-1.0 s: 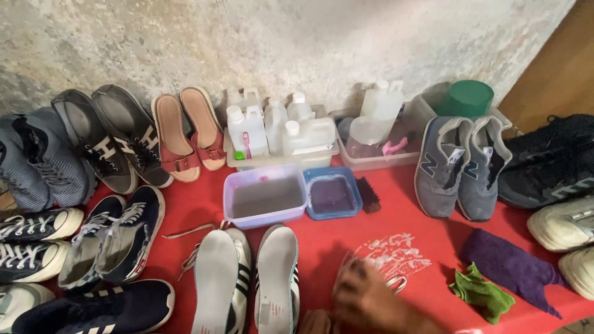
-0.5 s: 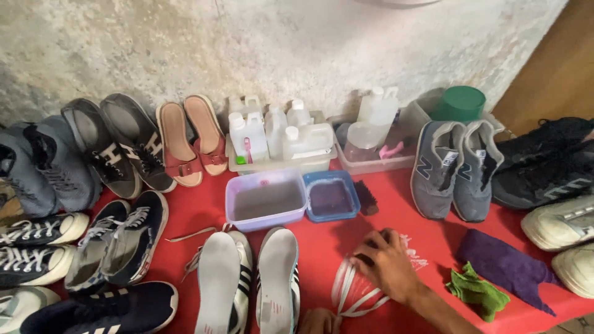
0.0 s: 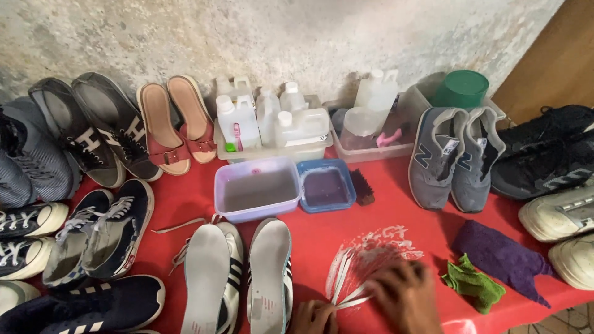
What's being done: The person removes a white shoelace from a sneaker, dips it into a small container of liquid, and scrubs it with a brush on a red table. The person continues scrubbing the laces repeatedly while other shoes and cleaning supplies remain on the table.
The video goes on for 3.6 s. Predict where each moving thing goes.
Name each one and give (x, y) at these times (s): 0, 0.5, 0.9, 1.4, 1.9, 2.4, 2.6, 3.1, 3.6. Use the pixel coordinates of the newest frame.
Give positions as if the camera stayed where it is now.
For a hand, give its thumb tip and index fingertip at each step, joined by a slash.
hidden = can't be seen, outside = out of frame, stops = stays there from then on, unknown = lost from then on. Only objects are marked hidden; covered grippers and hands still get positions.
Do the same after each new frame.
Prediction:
scrubbing brush: (397, 276) (376, 288) (368, 292) (394, 286) (420, 270) (414, 268) (389, 280) (415, 268) (398, 277)
right hand: (362, 285)/(364, 283) (354, 291)/(357, 285) (352, 297)/(354, 289) (369, 290)/(370, 285) (387, 274)/(389, 269) (383, 271)/(386, 263) (360, 289)/(360, 283) (384, 268)/(386, 266) (365, 280)/(369, 276)

